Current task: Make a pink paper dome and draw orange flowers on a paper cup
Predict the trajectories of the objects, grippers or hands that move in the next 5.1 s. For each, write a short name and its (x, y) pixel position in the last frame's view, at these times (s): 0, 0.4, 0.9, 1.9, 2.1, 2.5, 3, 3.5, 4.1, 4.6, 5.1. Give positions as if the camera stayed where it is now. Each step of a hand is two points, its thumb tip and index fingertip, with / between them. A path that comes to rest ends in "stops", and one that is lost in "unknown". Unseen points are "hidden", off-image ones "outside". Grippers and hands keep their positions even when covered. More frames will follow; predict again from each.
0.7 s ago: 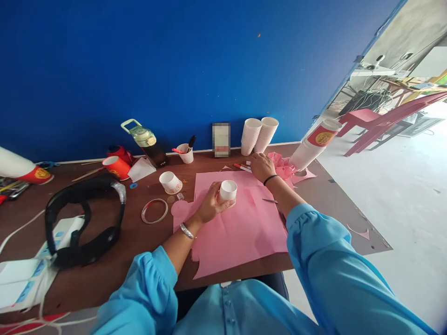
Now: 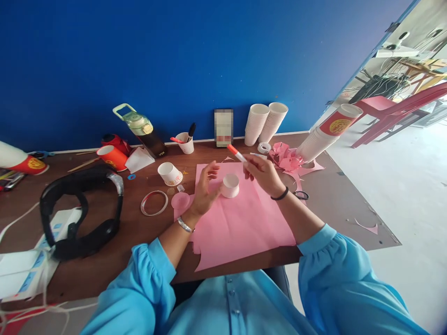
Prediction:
white paper cup: (230, 185) (230, 185) (230, 185) (229, 184) (226, 180) (221, 178) (226, 181) (222, 179) (228, 184) stops
white marker with orange tip: (242, 158) (238, 186) (276, 159) (257, 170) (261, 174) (257, 182) (257, 191) (239, 203) (249, 200) (258, 205) (251, 206)
orange marker cap: (231, 149) (217, 188) (213, 183) hidden hidden hidden hidden hidden hidden hidden hidden
left hand: (225, 187)/(217, 164) (219, 181)/(220, 184) (216, 180)/(217, 181) (233, 192)/(235, 178) (225, 184)/(231, 176) (223, 186)/(224, 175) (222, 183)/(234, 177) (221, 183)/(227, 171) (226, 185)/(235, 183) (222, 182)/(234, 178) (222, 181)/(233, 179)
right hand: (244, 165)/(238, 161) (240, 188)/(233, 185) (270, 163)/(268, 159) (255, 176)/(254, 171) (266, 175)/(260, 170) (261, 180)/(251, 182) (253, 196)/(248, 202) (234, 207)/(232, 213) (240, 198)/(241, 195) (243, 202)/(242, 204) (239, 202)/(237, 203)

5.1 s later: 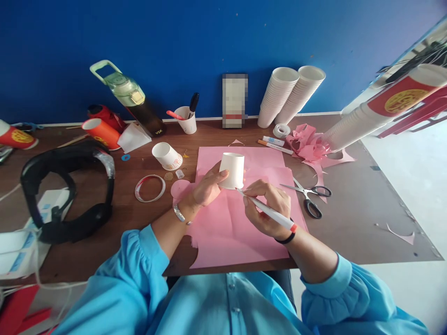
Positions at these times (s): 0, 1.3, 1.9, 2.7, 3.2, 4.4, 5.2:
left hand: (228, 169)/(241, 167) (229, 170)/(241, 167) (229, 170)/(241, 165) (227, 167)/(240, 167) (223, 167)/(237, 158) (227, 170)/(241, 162) (227, 170)/(240, 163)

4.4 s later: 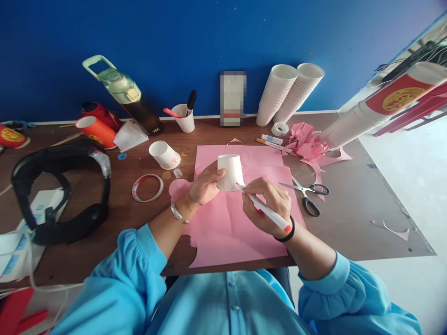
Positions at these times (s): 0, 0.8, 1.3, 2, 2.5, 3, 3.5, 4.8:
right hand: (249, 191)/(245, 196) (249, 191)/(245, 196) (249, 191)/(244, 196) (249, 195)/(244, 201) (249, 196)/(246, 200) (250, 193)/(246, 198) (248, 194)/(243, 198) (244, 199)/(241, 204)

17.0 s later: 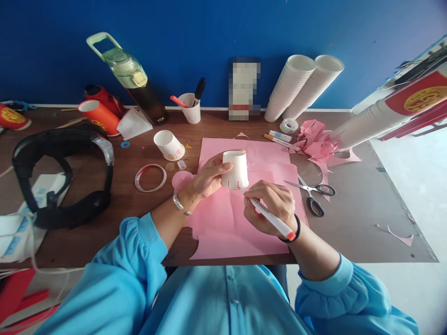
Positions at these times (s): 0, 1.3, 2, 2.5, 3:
white paper cup: (235, 168) (242, 167) (239, 165) (235, 159) (238, 161)
white marker with orange tip: (270, 217) (268, 174) (273, 173) (286, 177) (297, 191)
left hand: (232, 164)/(245, 154) (243, 186)/(251, 162) (237, 182)/(247, 163) (242, 180)/(240, 155) (249, 181)/(242, 153)
right hand: (252, 196)/(247, 200) (240, 185)/(257, 149) (240, 188)/(263, 146) (262, 176)/(275, 145) (275, 179)/(271, 169)

